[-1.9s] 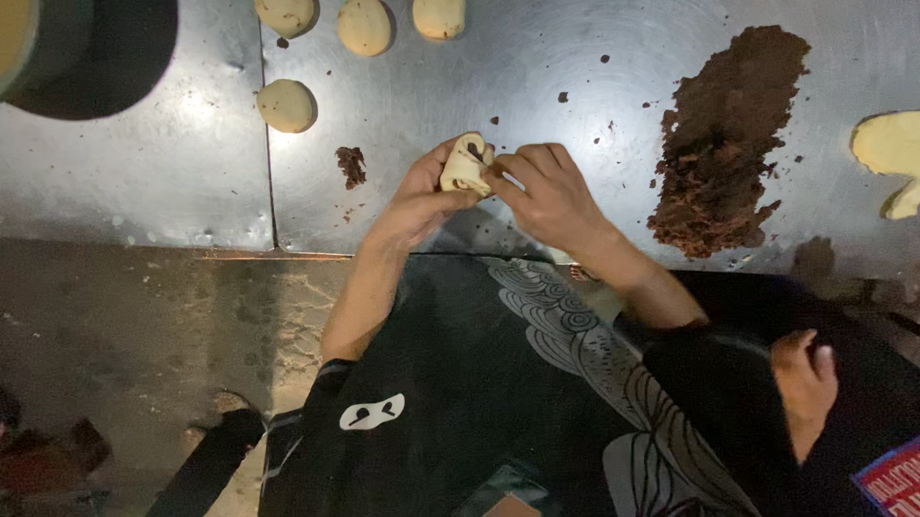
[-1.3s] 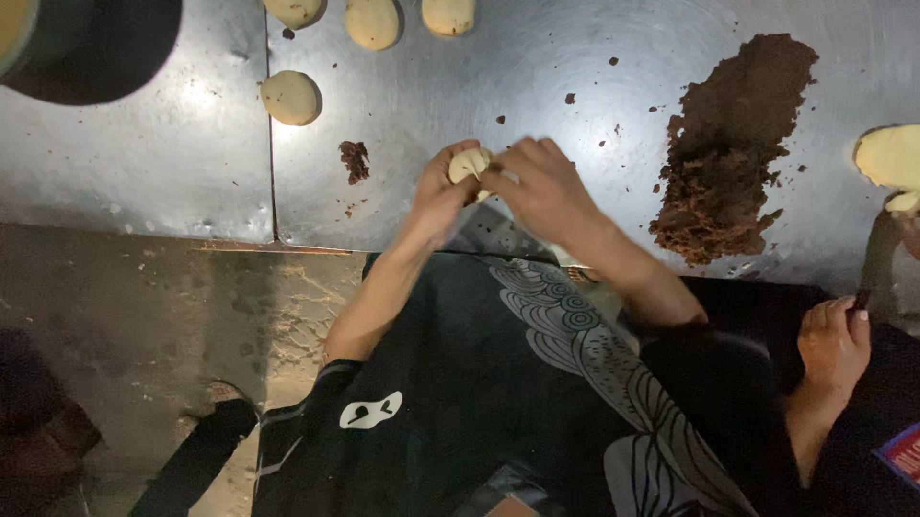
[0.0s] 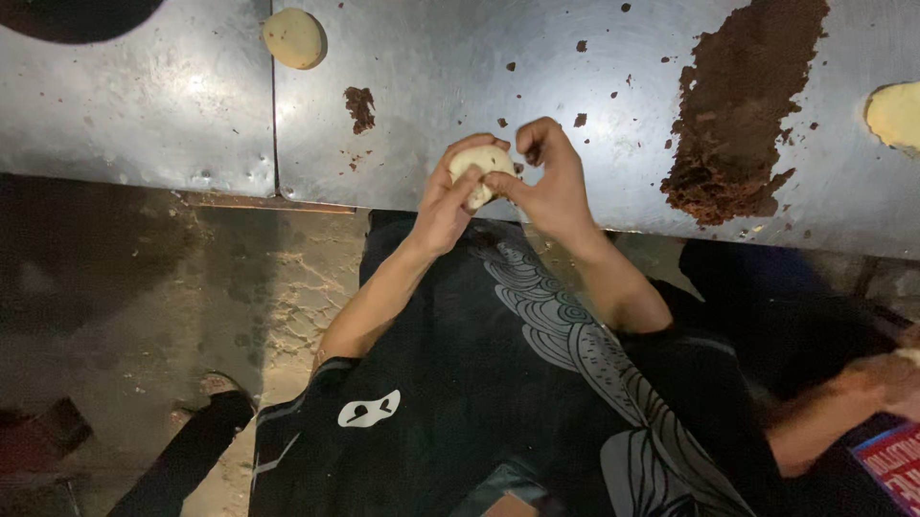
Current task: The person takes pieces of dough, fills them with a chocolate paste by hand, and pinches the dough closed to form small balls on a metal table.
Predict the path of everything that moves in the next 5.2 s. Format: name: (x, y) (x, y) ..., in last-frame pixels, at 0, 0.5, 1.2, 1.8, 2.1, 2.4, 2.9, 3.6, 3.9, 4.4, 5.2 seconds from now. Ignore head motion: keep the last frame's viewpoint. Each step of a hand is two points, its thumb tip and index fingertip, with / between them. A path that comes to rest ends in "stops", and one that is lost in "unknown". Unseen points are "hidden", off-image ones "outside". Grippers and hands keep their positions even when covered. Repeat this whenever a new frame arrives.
pale dough ball with chocolate filling: (480, 172) (476, 185) (482, 204) (458, 180) (481, 187) (494, 217) (479, 190) (498, 162) (516, 179) (521, 187) (589, 207)
left hand: (476, 169)/(488, 139) (484, 179)/(493, 153) (437, 167)/(485, 178) (464, 173)/(470, 146) (444, 184)/(494, 155) (477, 195)/(485, 146) (481, 184)/(491, 156) (499, 165)/(502, 134) (530, 202)/(533, 158) (523, 172)/(533, 154) (505, 161)/(490, 129)
right hand: (491, 180)/(519, 149) (504, 208)/(503, 203) (498, 201)/(488, 171) (482, 210)/(482, 203) (492, 193)/(498, 147) (500, 211)/(495, 185) (505, 207)/(500, 200) (494, 203)/(500, 199) (514, 185)/(529, 155) (527, 215)/(518, 190) (600, 185)/(644, 167)

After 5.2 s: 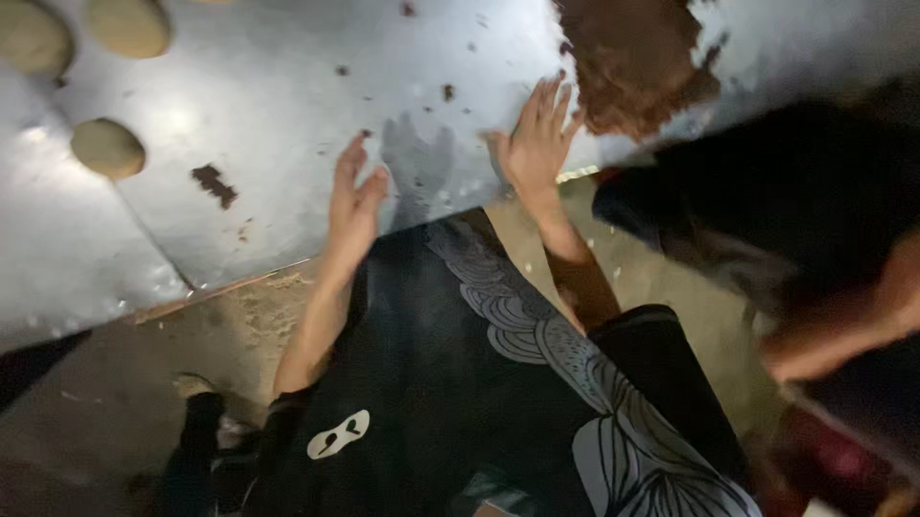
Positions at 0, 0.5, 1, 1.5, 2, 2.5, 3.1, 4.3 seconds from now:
pale dough ball with chocolate filling: (495, 174) (535, 166) (525, 148) outside hidden hidden hidden hidden
left hand: (380, 171)/(358, 140) (368, 203)/(358, 178) (323, 205)/(315, 185) (260, 236)/(250, 211) (241, 319)/(233, 304) (215, 293)/(207, 278) (191, 200)/(131, 231) (97, 249)/(67, 237)
right hand: (505, 143)/(543, 106) (483, 111)/(502, 81) (536, 143)/(552, 126) outside (236, 191)/(208, 141) (276, 205)/(266, 195) (452, 46)/(461, 10) (350, 152)/(342, 101)

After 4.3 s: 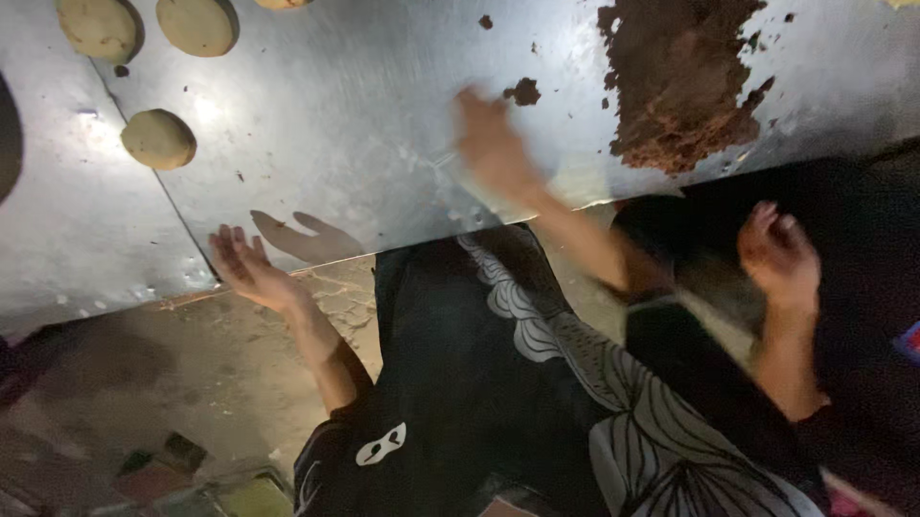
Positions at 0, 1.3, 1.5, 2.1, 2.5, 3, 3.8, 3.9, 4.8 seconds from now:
pale dough piece: hidden outside outside (412, 82) (419, 144) (415, 115) (434, 128) (440, 141) (417, 98)
left hand: (235, 246)/(209, 234) (275, 220)/(258, 203) (268, 228)/(253, 212) (407, 101)/(424, 83) (424, 138)/(424, 135) (389, 123)/(422, 124) (444, 146)/(444, 122) (446, 159)/(445, 133) (426, 125)/(418, 87)
right hand: (457, 165)/(454, 119) outside outside (454, 113)/(475, 58) (438, 113)/(430, 111) (443, 92)/(442, 94) (526, 69)/(543, 28) outside outside/(644, 3)

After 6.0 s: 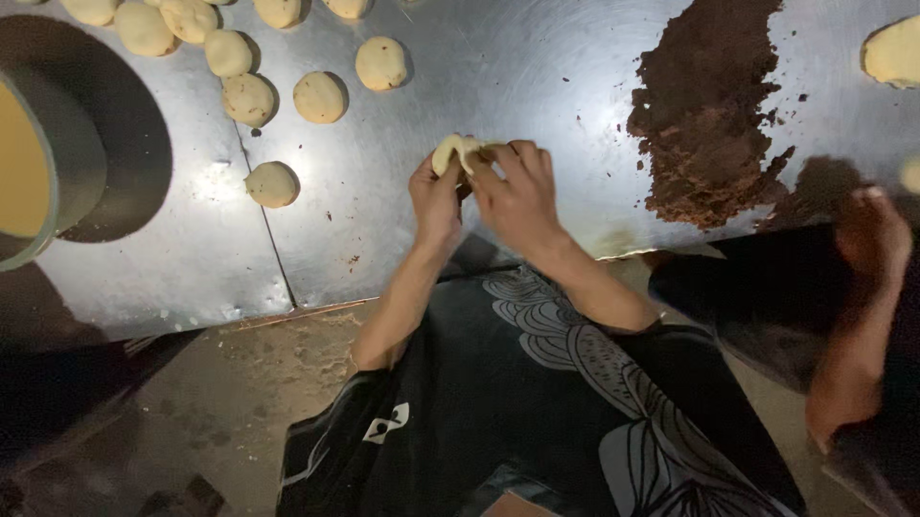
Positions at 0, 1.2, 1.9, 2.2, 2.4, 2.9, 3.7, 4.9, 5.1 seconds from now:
pale dough piece: (459, 152) (479, 185) (462, 175) (454, 189) (465, 191) (452, 187) (471, 202) (505, 197) (508, 192)
left hand: (460, 157)/(467, 147) (488, 192)/(487, 178) (486, 215)/(468, 169) (472, 195)/(473, 172) (478, 194)/(486, 177) (478, 188)/(477, 168) (483, 210)/(483, 188) (501, 196)/(502, 179) (489, 186)/(505, 182)
right hand: (475, 175)/(468, 155) (484, 170)/(483, 151) (481, 200)/(476, 177) (498, 199)/(489, 165) (482, 181)/(477, 161) (488, 196)/(468, 184) (482, 198)/(474, 175) (527, 205)/(523, 184) (526, 220)/(517, 194)

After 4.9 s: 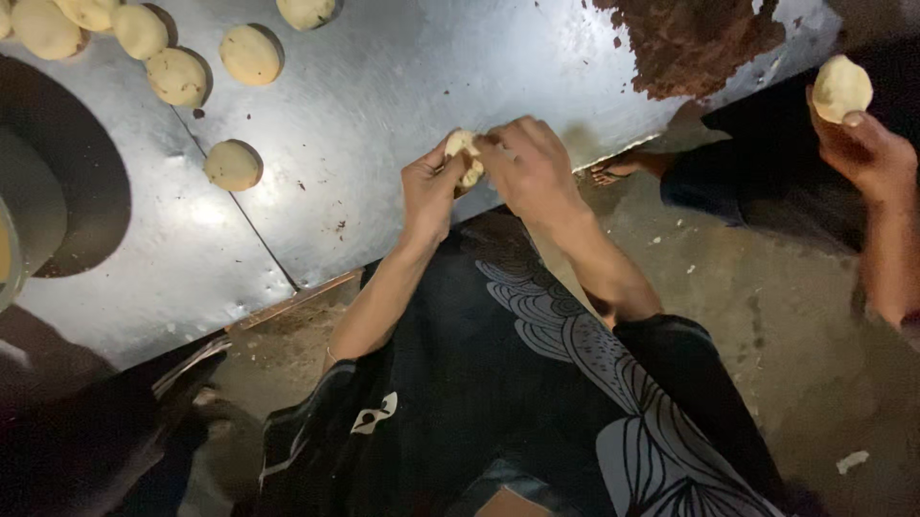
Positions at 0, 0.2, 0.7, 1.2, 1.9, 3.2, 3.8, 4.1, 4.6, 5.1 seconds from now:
pale dough piece: (463, 157) (464, 153) (471, 152) (474, 157) (451, 136) (483, 90) (29, 161) outside stops
left hand: (465, 153)/(465, 132) (448, 145)/(465, 136) (464, 148)/(449, 117) (488, 170)/(477, 129) (473, 146)/(461, 110) (311, 243)/(296, 231) (250, 324)/(252, 312) (230, 324)/(232, 318) (234, 212)/(216, 196) (247, 227)/(232, 209)
right hand: (489, 161)/(480, 139) (490, 179)/(474, 152) (481, 186)/(477, 173) (493, 164)/(495, 138) (475, 148)/(474, 136) (517, 56)/(539, 40) (147, 162)/(94, 111) (240, 43)/(221, 1) (452, 53)/(456, 48) outside

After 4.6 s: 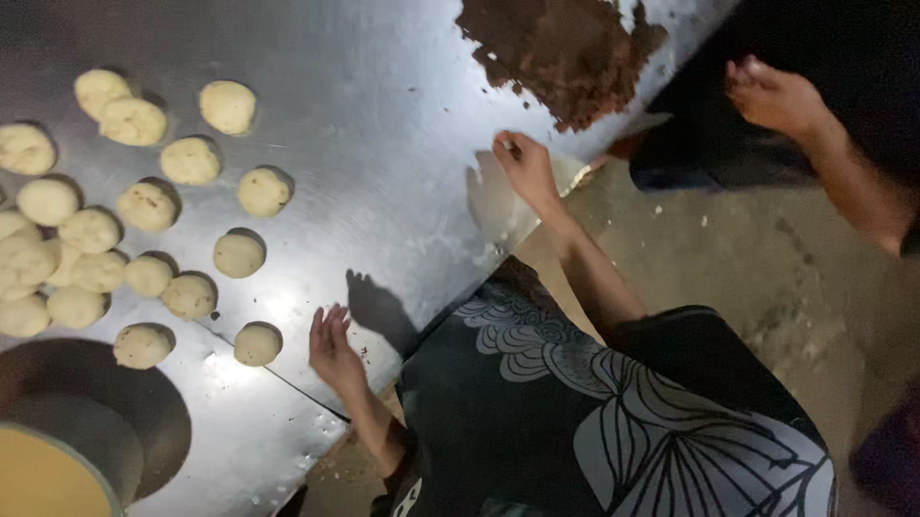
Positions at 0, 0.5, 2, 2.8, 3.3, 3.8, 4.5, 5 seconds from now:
pale dough piece: hidden outside (437, 249) (426, 242) (415, 246) (410, 249) (421, 251) (423, 249)
dab of chocolate paste: hidden hidden hidden hidden (501, 199) (412, 247) (423, 248) (426, 248)
left hand: (338, 319)/(321, 308) (352, 328)/(334, 317) (431, 240)/(438, 241) (439, 254)/(417, 229) (391, 249)/(403, 232) (398, 252)/(403, 235) (412, 255)/(416, 238) (414, 254)/(413, 233)
right hand: (498, 146)/(498, 142) outside (453, 224)/(455, 231) (560, 148)/(551, 122) (502, 210)/(490, 192) (451, 227)/(445, 197) (523, 206)/(511, 188) (450, 252)/(448, 215)

